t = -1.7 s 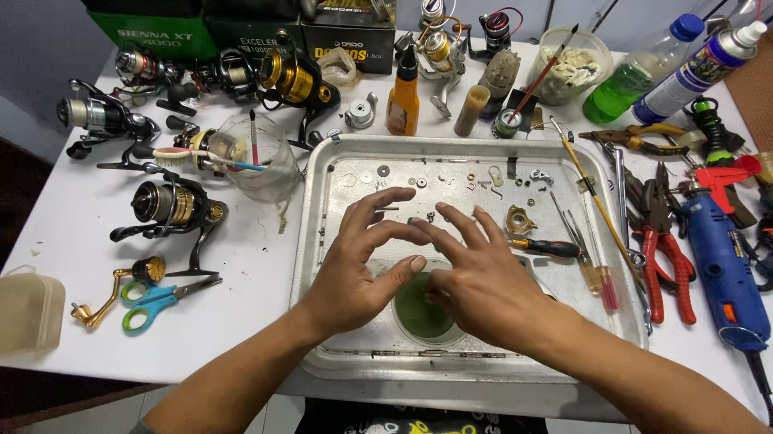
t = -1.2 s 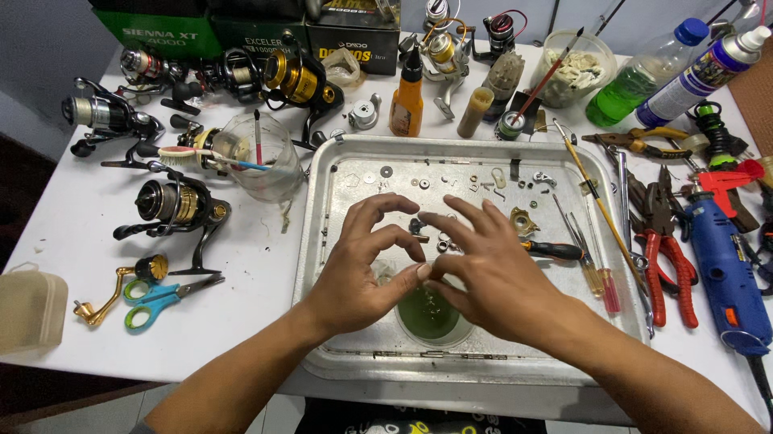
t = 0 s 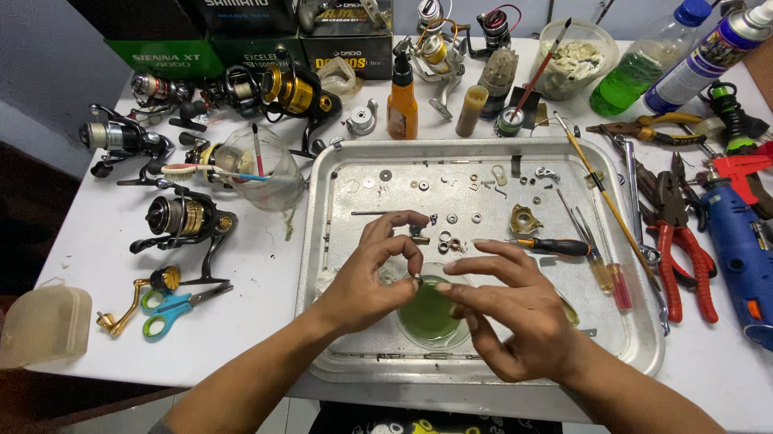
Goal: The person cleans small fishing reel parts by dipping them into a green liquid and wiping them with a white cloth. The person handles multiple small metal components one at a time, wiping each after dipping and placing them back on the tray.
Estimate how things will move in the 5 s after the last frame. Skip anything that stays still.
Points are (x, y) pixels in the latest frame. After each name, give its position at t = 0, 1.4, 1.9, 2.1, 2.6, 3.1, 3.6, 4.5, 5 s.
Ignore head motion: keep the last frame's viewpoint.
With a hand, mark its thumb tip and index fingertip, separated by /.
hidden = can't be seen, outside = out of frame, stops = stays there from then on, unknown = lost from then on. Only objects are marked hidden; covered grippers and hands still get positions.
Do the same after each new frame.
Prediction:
right hand: (471, 309)/(441, 290) (465, 318)/(432, 285) (466, 313)/(435, 277) (468, 320)/(440, 279) (458, 348)/(427, 287) (464, 344)/(436, 279) (452, 375)/(430, 279) (485, 362)/(464, 287) (451, 297)/(450, 272)

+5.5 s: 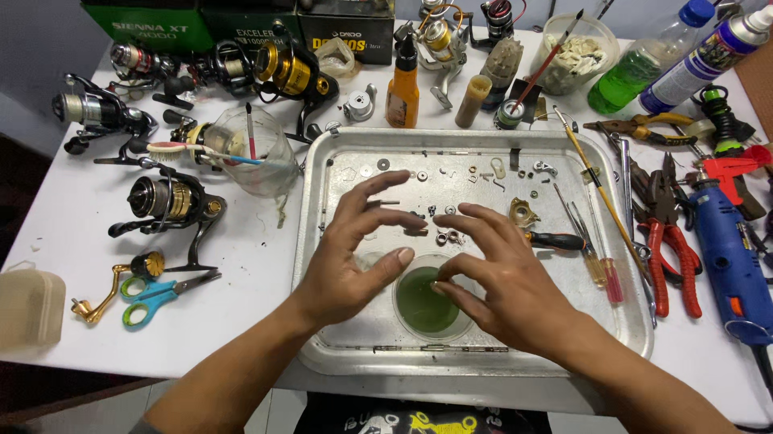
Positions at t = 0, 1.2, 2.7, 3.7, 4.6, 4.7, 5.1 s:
small silver ball bearing: (432, 285) hidden hidden (443, 298) hidden hidden hidden
white wiping cloth: (327, 274) (327, 274) (327, 274) (327, 274) (327, 274) (327, 274) (337, 227)
left hand: (408, 253)/(422, 230) (392, 228)/(391, 222) (417, 293)/(418, 278) (438, 304)/(437, 293) (365, 228)/(358, 214) (367, 281)/(361, 240) (356, 215)/(348, 200)
right hand: (434, 289)/(444, 278) (430, 290)/(442, 296) (445, 337)/(432, 311) (447, 303)/(449, 291) (386, 222)/(393, 223) (380, 221)/(387, 217) (368, 231)/(370, 224)

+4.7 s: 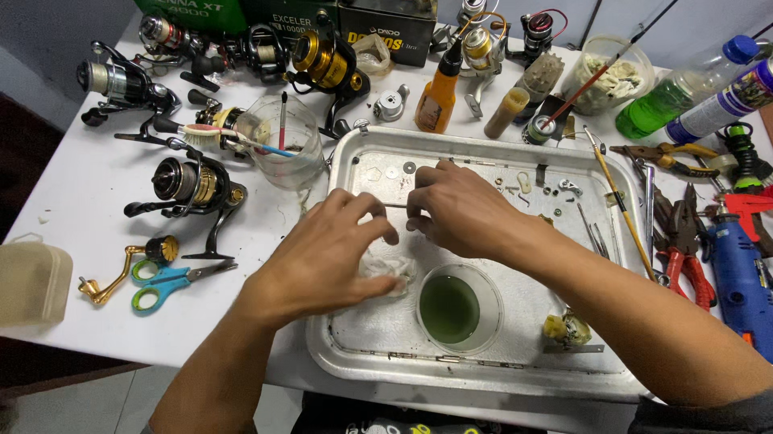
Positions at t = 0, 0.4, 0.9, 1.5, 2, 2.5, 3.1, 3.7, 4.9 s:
white wiping cloth: (385, 271) (385, 230) (434, 216) (455, 235) (474, 234) (472, 252) (466, 249) (468, 221) (455, 237)
left hand: (396, 285)/(392, 243) (397, 217)/(387, 201) (425, 239)/(425, 220) (426, 240)/(437, 225) (446, 245)/(454, 235) (437, 251)/(454, 245) (432, 249)/(449, 243) (453, 233)/(445, 238) (437, 223)/(430, 211)
right hand: (408, 224)/(414, 221) (410, 236)/(411, 229) (437, 219)/(433, 213) (453, 252)/(449, 212) (459, 243)/(461, 243) (459, 254)/(464, 262) (459, 253)/(463, 260) (473, 233)/(472, 219) (459, 245)/(456, 233)

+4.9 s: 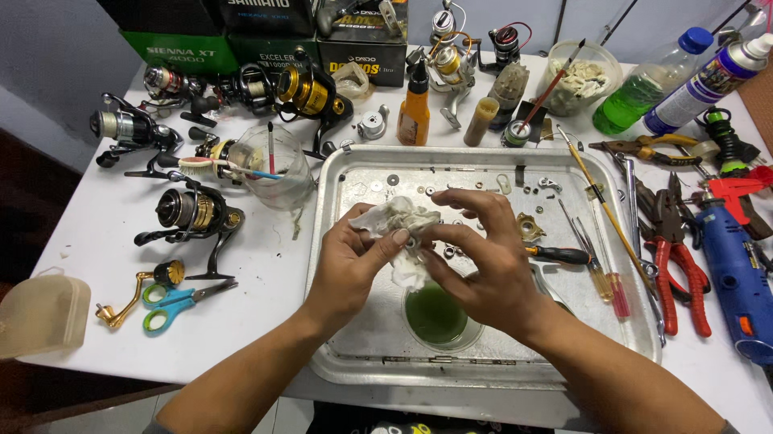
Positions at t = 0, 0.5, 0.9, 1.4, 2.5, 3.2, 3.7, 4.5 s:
white wiping cloth: (400, 235) (411, 243) (422, 253) (410, 238) (412, 233) (412, 248) (322, 183) (318, 249)
left hand: (406, 228)/(402, 218) (407, 260)/(408, 220) (411, 260)/(421, 234) (412, 246)/(411, 223) (397, 231)/(406, 224) (406, 242)/(415, 233) (307, 188)/(311, 174) (314, 237)/(304, 256)
right hand: (427, 247)/(422, 236) (427, 248)/(423, 233) (427, 249)/(434, 239) (413, 292)/(425, 213) (423, 250)/(424, 226) (422, 246)/(428, 228) (419, 237)/(416, 224) (435, 221)/(433, 205)

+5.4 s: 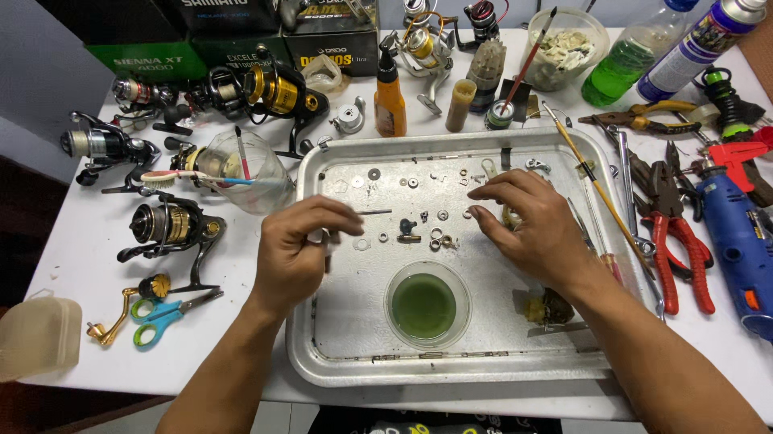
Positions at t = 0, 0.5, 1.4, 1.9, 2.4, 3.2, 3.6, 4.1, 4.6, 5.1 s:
small round steel bearing: (442, 215) (442, 215) (442, 215) (440, 216) (431, 289) hidden hidden hidden hidden hidden
small dark reel part: (424, 217) (424, 217) (424, 217) (424, 217) (424, 217) (421, 217) (441, 217) (455, 243) (413, 295) hidden
left hand: (333, 227)/(364, 233) (362, 264)/(378, 241) (369, 259)/(375, 247) (367, 257)/(375, 244) (371, 258)/(376, 247) (368, 260)/(373, 246) (368, 259)/(373, 247) (376, 256)/(381, 245) (377, 257)/(380, 246) (381, 261)/(376, 260)
right hand: (473, 208)/(470, 197) (456, 230)/(452, 219) (450, 221)/(448, 208) (440, 220)/(448, 208) (444, 294)/(439, 281) (427, 223)/(428, 211) (444, 213)/(438, 216) (466, 243)/(454, 240) (420, 301)/(419, 286) (465, 195)/(464, 182)

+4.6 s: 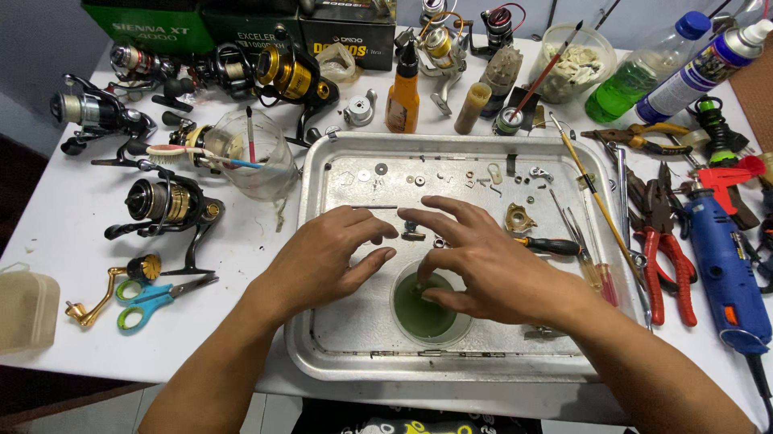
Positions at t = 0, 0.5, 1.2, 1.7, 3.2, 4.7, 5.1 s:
small metal bushing: (450, 241) (450, 241) (450, 241) (450, 241) (453, 239) (429, 284) hidden
left hand: (390, 250)/(393, 239) (393, 255)/(387, 254) (411, 281)/(414, 266) (412, 285)/(411, 270) (406, 286)/(403, 270) stops
right hand: (428, 297)/(428, 282) (478, 195)/(478, 183) (464, 229)/(468, 219) (453, 245)/(457, 237) (459, 242)/(458, 233) (432, 292)/(435, 282) (460, 228)/(459, 219)

